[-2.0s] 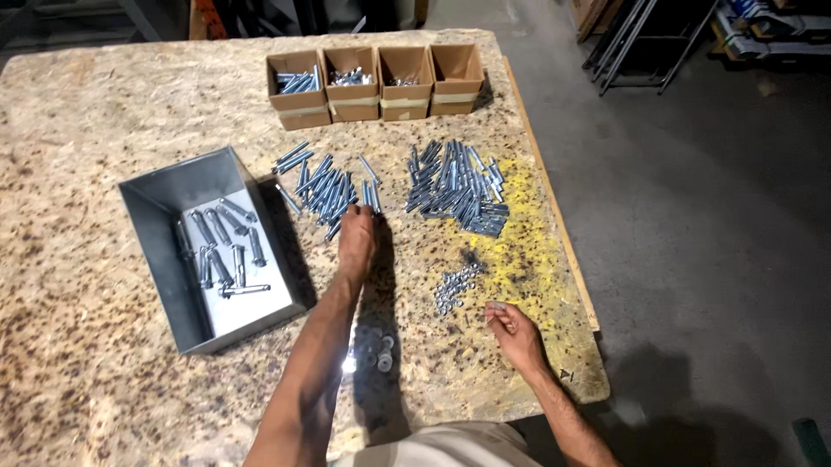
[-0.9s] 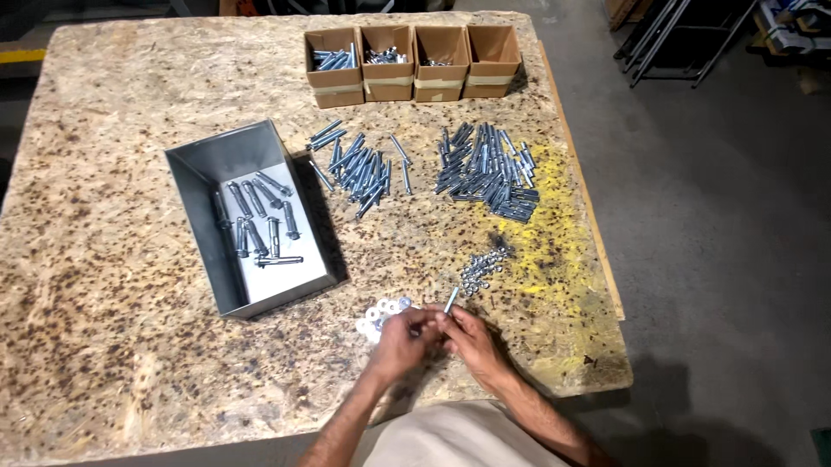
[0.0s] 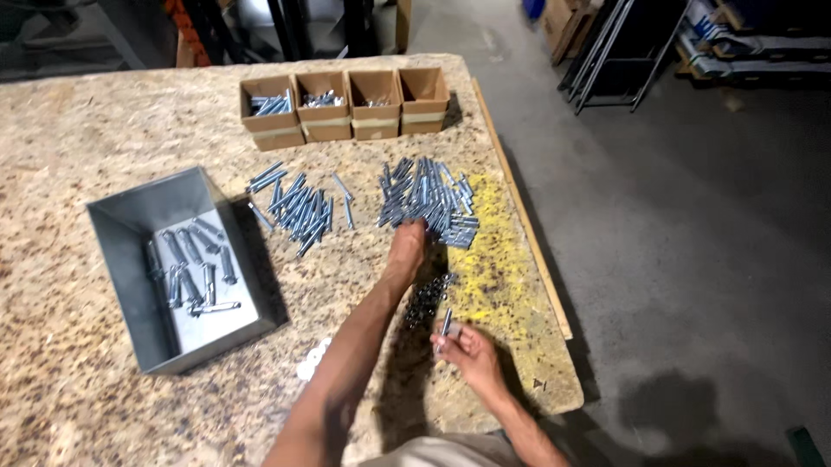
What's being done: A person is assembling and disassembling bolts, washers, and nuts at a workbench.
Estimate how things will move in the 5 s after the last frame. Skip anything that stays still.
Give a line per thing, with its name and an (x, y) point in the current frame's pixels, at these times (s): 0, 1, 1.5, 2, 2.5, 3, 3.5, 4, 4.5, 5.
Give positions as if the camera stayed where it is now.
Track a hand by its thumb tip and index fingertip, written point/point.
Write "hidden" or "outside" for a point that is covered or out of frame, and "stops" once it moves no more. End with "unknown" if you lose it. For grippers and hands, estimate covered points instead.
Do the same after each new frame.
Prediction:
long steel bolt: (445, 326) (413, 311) (409, 314) (388, 321) (415, 337) (429, 333) (404, 335) (408, 327) (416, 310) (423, 305)
metal anchor sleeve: hidden (379, 274) (382, 309) (384, 315) (413, 334) (429, 329) (403, 333) (408, 325) (416, 310) (422, 305)
left hand: (421, 226)/(430, 235) (379, 292)/(378, 271) (362, 319)/(371, 302) (379, 317)/(379, 296) (366, 312)/(370, 307) (328, 341)/(331, 345) (361, 325)/(365, 314) (383, 325)/(394, 319) (392, 324)/(392, 321) (398, 325)/(398, 321)
right hand: (441, 342)/(438, 328) (414, 335)/(413, 315) (423, 326)/(414, 308) (398, 343)/(398, 313) (414, 357)/(411, 340) (426, 357)/(428, 337) (405, 358)/(407, 338) (415, 349)/(415, 328) (428, 323)/(430, 304) (436, 309)/(436, 293)

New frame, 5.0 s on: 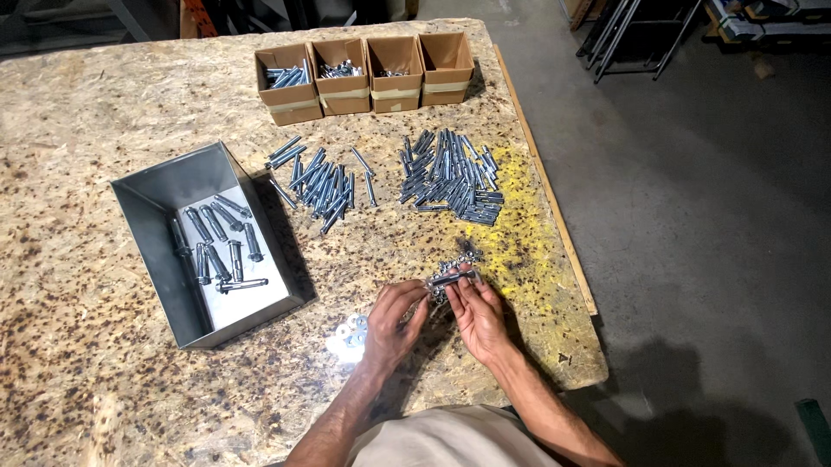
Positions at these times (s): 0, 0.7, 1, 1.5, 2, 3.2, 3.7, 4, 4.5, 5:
long steel bolt: (449, 279) (447, 282) (448, 282) (452, 282) (485, 277) (447, 284) (449, 284) (446, 285) stops
metal anchor sleeve: (448, 279) (447, 282) (448, 282) (453, 282) (488, 277) (448, 284) (450, 284) (448, 285) stops
flat steel washer: (427, 287) (416, 290) (426, 286) (436, 284) (472, 276) (432, 287) (432, 288) (432, 289) (429, 291) (424, 292)
small hex nut: hidden hidden hidden hidden (437, 281) (426, 288) (430, 290) (427, 292) stops
left hand: (427, 300)/(427, 295) (420, 299)/(418, 301) (427, 297)/(425, 299) (433, 302)/(417, 280) (428, 303)/(439, 302) (428, 297)/(419, 284) (419, 306)/(436, 305) (425, 298)/(423, 292) (411, 316)/(431, 313) (420, 305)/(422, 299)
right hand: (463, 284)/(461, 267) (469, 284)/(474, 268) (468, 284)/(475, 268) (468, 290)/(473, 274) (500, 286)/(504, 272) (466, 289)/(471, 273) (466, 290)/(471, 275) (463, 291)/(468, 275) (464, 292)/(470, 276) (457, 293)/(463, 276)

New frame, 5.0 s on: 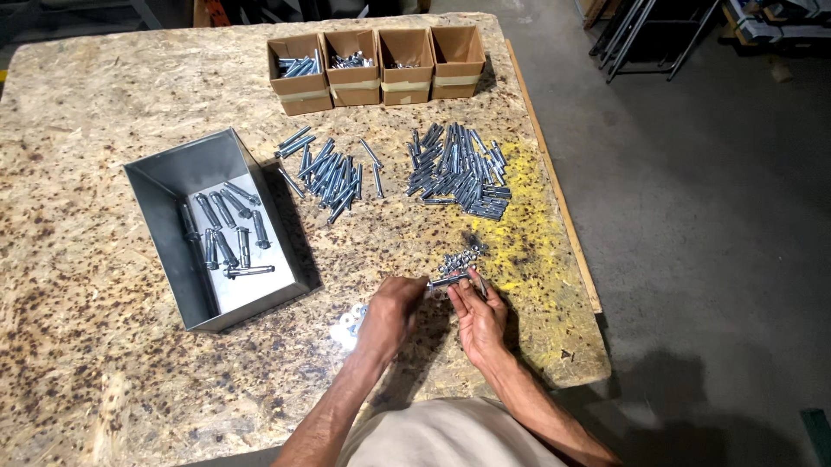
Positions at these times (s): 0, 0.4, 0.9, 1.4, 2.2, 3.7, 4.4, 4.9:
long steel bolt: (448, 280) (446, 278) (445, 279) (448, 278) (446, 281) (244, 245) (265, 253) (265, 253)
left hand: (426, 296)/(428, 290) (422, 286)/(424, 292) (424, 292)/(422, 281) (422, 289)/(423, 280) (420, 286)/(422, 288) (256, 268)/(260, 260) (15, 332)/(63, 289) (377, 244)/(374, 236)
right hand: (462, 285)/(469, 269) (464, 281)/(471, 265) (462, 282)/(471, 266) (463, 280)/(474, 267) (461, 283)/(469, 268) (449, 293)/(456, 264) (480, 283)/(487, 260) (484, 287)/(489, 269)

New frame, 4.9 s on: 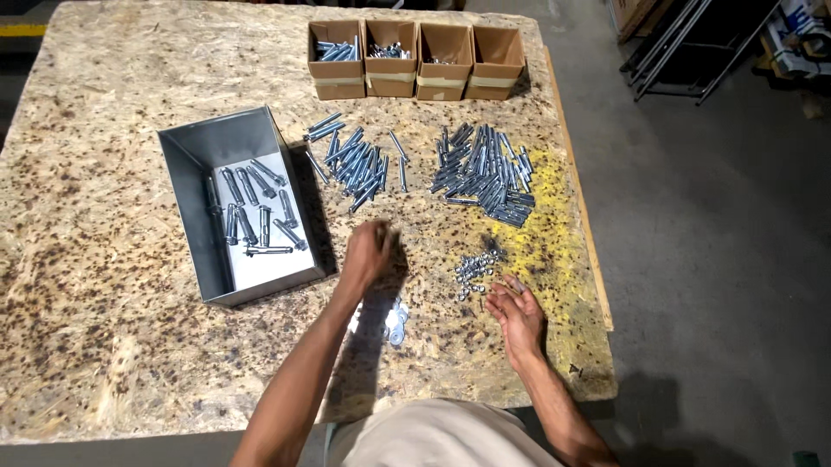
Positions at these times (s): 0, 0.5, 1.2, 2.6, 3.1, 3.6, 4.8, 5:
long steel bolt: hidden hidden (402, 281) (436, 267) (441, 267) (385, 278) (399, 293) (400, 290)
metal anchor sleeve: hidden hidden (462, 189) (442, 254) (442, 262) (385, 274) (400, 289) (402, 286)
left hand: (396, 239)/(393, 230) (358, 210)/(358, 204) (399, 301)/(396, 283) (438, 298)/(422, 269) (436, 298)/(429, 275) (387, 305)/(381, 289) (396, 321)/(390, 305) (399, 317)/(394, 299)
right hand: (500, 294)/(507, 276) (503, 289)/(508, 272) (461, 201)/(457, 199) (439, 270)/(451, 231) (439, 284)/(451, 244) (460, 286)/(463, 265) (425, 268)/(423, 259) (418, 280)/(414, 272)

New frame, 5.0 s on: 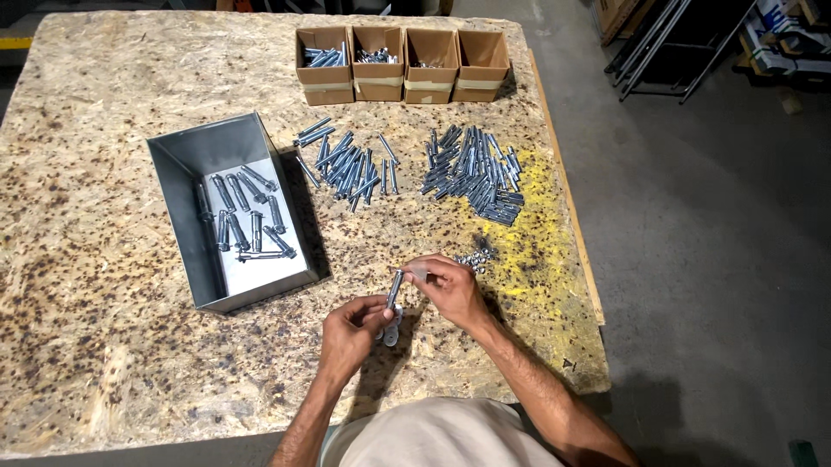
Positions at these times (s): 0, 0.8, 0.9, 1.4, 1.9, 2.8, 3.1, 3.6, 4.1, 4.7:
long steel bolt: (393, 291) (391, 283) (388, 282) (410, 282) (412, 284) (415, 284) (418, 282) (416, 281) (420, 281) (422, 278)
metal anchor sleeve: (395, 287) (391, 283) (388, 282) (411, 282) (415, 282) (418, 284) (421, 282) (420, 281) (424, 281) (426, 278)
flat steel washer: (403, 272) (397, 270) (396, 269) (425, 277) (432, 279) (436, 283) (440, 281) (438, 279) (444, 280) (446, 277)
small hex nut: hidden (455, 291) (455, 292) (432, 276) (436, 279) (440, 282) (444, 281) (442, 279) (448, 278) (450, 277)
left hand: (393, 317)/(388, 300) (383, 310)/(378, 293) (379, 307)/(375, 291) (385, 301)/(389, 292) (390, 300)/(393, 290) (397, 296)/(390, 284) (400, 293)/(392, 283) (397, 291)/(387, 280) (402, 290)/(392, 279) (403, 288)/(394, 278)
right hand: (410, 280)/(406, 272) (463, 306)/(455, 303) (461, 303)/(457, 302) (440, 284)/(437, 265) (442, 284)/(439, 270) (444, 286)/(443, 272) (446, 276)/(447, 288) (447, 286)/(444, 267) (449, 288)/(448, 274) (449, 285)/(451, 268)

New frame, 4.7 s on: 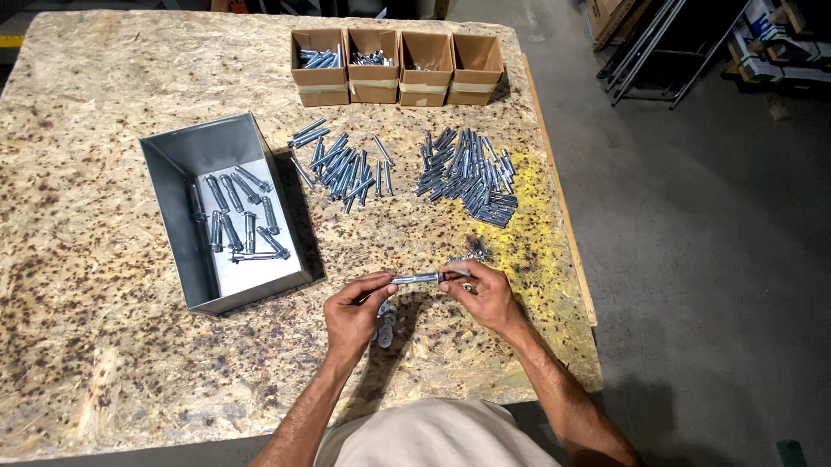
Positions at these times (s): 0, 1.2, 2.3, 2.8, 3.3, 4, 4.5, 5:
long steel bolt: (415, 278) (421, 278) (419, 279) (421, 280) (423, 284) (431, 287) (428, 287) (420, 286)
metal anchor sleeve: (419, 278) (424, 278) (422, 279) (424, 280) (426, 284) (434, 287) (430, 287) (420, 286)
flat steel washer: (439, 276) (443, 275) (443, 275) (445, 277) (447, 280) (462, 287) (457, 285) (437, 279)
small hex nut: (443, 276) (447, 275) (446, 275) (448, 277) (451, 280) (466, 287) (461, 284) (441, 278)
left hand: (396, 288)/(387, 278) (397, 289)/(394, 278) (397, 292)/(394, 280) (396, 291)/(396, 281) (399, 296)/(398, 282) (409, 295)/(404, 282) (405, 296)/(397, 282) (403, 305)/(401, 288)
right hand: (442, 285)/(444, 267) (452, 280)/(451, 268) (452, 277)/(450, 267) (452, 277)/(448, 273) (453, 276)/(445, 282) (470, 281)/(466, 293) (465, 285)/(468, 288) (443, 289)/(444, 275)

